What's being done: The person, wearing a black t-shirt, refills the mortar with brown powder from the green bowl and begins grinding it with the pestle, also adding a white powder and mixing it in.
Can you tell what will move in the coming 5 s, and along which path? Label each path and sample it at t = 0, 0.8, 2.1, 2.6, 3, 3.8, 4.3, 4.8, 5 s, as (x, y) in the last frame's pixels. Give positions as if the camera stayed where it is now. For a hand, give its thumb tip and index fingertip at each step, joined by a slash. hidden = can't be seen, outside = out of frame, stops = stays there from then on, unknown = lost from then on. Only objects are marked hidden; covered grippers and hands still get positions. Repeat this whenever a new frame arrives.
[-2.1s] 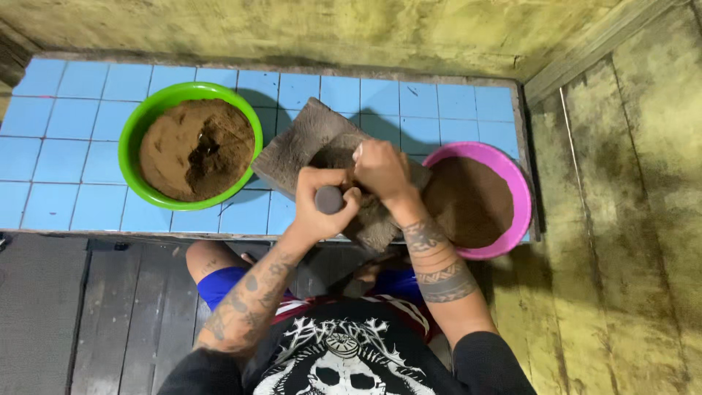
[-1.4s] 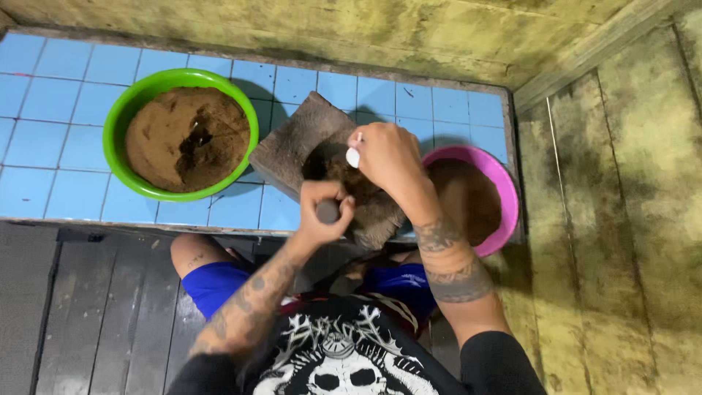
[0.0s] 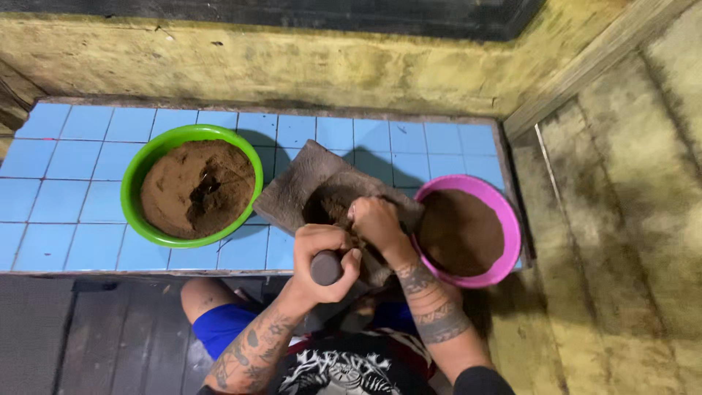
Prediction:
dark wooden pestle: (328, 258) (331, 241) (339, 227) (326, 250) (325, 245) (311, 252) (319, 244) stops
white plastic spoon: (351, 216) (366, 189) (363, 214) (344, 189) (360, 194) (330, 208) (355, 201) (366, 199) (355, 206)
left hand: (354, 246)/(335, 269) (352, 235)/(337, 249) (361, 222)/(350, 233) (351, 240)/(332, 257) (345, 234)/(334, 251) (337, 242)/(327, 255) (341, 240)/(329, 257) (338, 234)/(328, 253) (337, 235)/(328, 254)
right hand: (351, 215)/(354, 216) (367, 187)/(362, 188) (364, 214)/(365, 222) (348, 191)/(348, 196) (367, 193)/(359, 196) (333, 215)/(330, 209) (355, 197)/(353, 195) (362, 192)/(364, 198) (349, 205)/(351, 208)

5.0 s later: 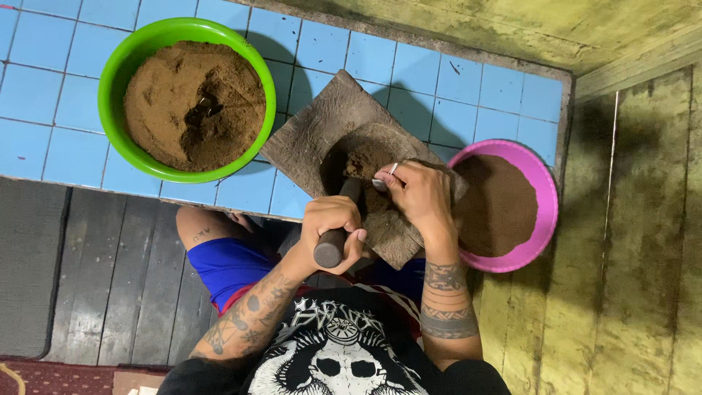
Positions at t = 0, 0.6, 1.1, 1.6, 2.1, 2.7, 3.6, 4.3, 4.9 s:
dark wooden pestle: (338, 224) (336, 229) (320, 243) (336, 237) (337, 230) (336, 228) (336, 230) (338, 232) (312, 192)
white plastic spoon: (386, 176) (392, 172) (382, 179) (415, 180) (426, 201) (424, 195) (423, 195) (424, 196) (392, 169)
left hand: (365, 226)/(349, 243) (362, 228)/(344, 243) (344, 240)/(330, 257) (360, 232)/(339, 246) (364, 226)/(345, 240) (362, 225)/(342, 239) (361, 224)/(342, 239) (362, 226)/(344, 240) (332, 179)/(324, 198)
right hand: (380, 173)/(381, 175) (388, 165)/(389, 170) (379, 175)/(378, 177) (413, 179)/(409, 174) (436, 206)/(430, 196) (431, 207)/(430, 198) (429, 207)/(427, 199) (430, 208)/(427, 203) (403, 172)/(391, 165)

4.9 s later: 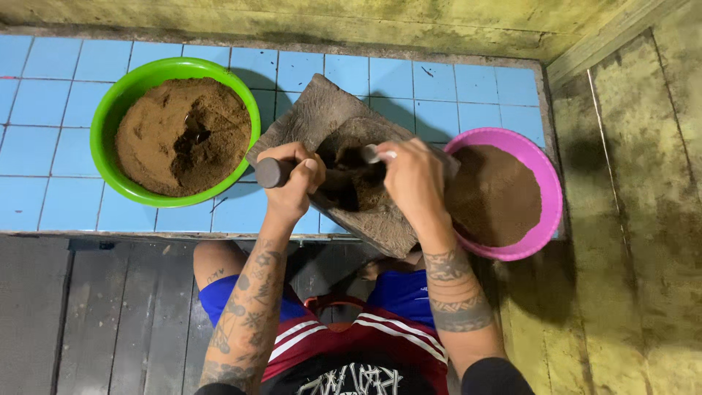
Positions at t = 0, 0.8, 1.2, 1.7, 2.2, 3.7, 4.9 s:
dark wooden pestle: (298, 176) (300, 177) (297, 178) (294, 182) (298, 177) (330, 202) (343, 216)
left hand: (317, 159)/(313, 182) (319, 159)/(312, 180) (315, 161)/(308, 182) (311, 165)/(308, 189) (314, 159)/(310, 186) (360, 194)/(342, 215) (384, 224)/(351, 239)
right hand: (392, 155)/(379, 151) (375, 163)/(364, 155) (370, 161)/(365, 158) (371, 158)/(373, 165) (378, 159)/(382, 159) (389, 143)/(388, 147) (375, 147)/(375, 152)

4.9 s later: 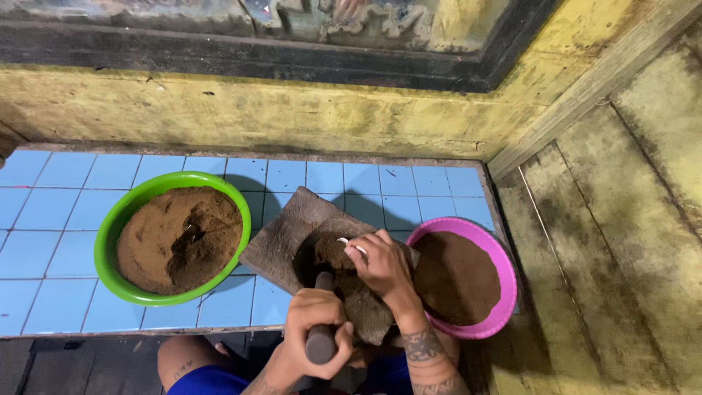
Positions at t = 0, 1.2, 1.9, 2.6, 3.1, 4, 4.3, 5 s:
dark wooden pestle: (321, 318) (329, 311) (329, 313) (320, 314) (319, 318) (312, 315) (317, 285) (306, 304)
white plastic spoon: (352, 245) (348, 253) (347, 259) (345, 242) (354, 244) (336, 260) (381, 239) (339, 251)
left hand: (353, 323)/(328, 337) (354, 309)/(330, 316) (355, 306)/(341, 326) (348, 313)/(329, 324) (347, 319)/(329, 326) (341, 306)/(329, 324) (339, 279)/(327, 292) (331, 295)/(320, 312)
right hand: (348, 249)/(349, 250) (349, 254)/(349, 256) (346, 259)/(349, 269) (344, 232)/(342, 242) (356, 236)/(349, 242) (330, 264)/(331, 276) (381, 230)/(379, 235) (338, 251)/(336, 249)

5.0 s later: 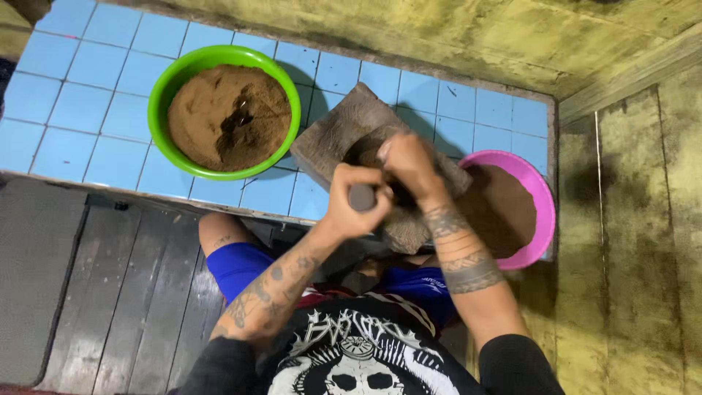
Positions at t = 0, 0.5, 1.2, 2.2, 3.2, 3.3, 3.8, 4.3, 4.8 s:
dark wooden pestle: (362, 195) (380, 175) (365, 215) (406, 204) (392, 210) (386, 226) (392, 205) (396, 193) (372, 186)
white plastic spoon: (384, 160) (419, 154) (369, 157) (386, 151) (400, 154) (386, 158) (397, 153) (402, 131) (403, 135)
left hand: (389, 191)/(375, 205) (409, 174)/(394, 182) (398, 210)/(382, 225) (432, 202)/(418, 213) (421, 212)/(403, 224) (423, 221)/(398, 236) (416, 203)/(400, 220) (414, 190)/(395, 205) (397, 184)/(379, 198)
right hand: (383, 161)/(381, 158) (424, 147)/(421, 155) (367, 163)/(364, 166) (387, 156)/(383, 158) (403, 146)/(399, 154) (384, 161)/(383, 167) (392, 144)/(390, 149) (405, 129)/(398, 127) (410, 128)/(401, 130)

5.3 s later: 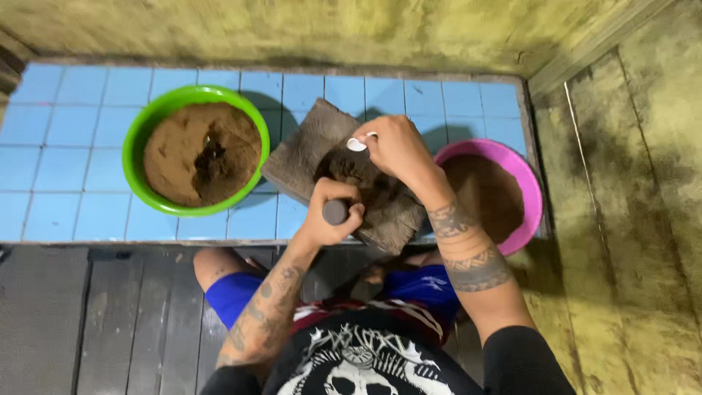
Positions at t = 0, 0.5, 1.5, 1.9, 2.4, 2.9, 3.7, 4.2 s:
dark wooden pestle: (336, 208) (333, 201) (336, 223) (334, 228) (332, 225) (339, 222) (347, 219) (339, 221)
white plastic spoon: (360, 142) (372, 136) (354, 165) (358, 167) (338, 180) (350, 170) (372, 151) (359, 167)
left hand: (363, 205)/(350, 219) (358, 195)/(345, 210) (366, 220)/(347, 235) (363, 220)/(342, 242) (362, 212)/(349, 232) (366, 213)/(347, 234) (371, 210)/(355, 225) (363, 226)/(349, 244)
right hand: (360, 141)/(353, 144) (380, 134)/(368, 137) (357, 159)/(348, 164) (356, 171)/(354, 174) (335, 184)/(338, 191) (365, 182)/(358, 185) (380, 149)/(368, 149) (358, 159)/(354, 164)

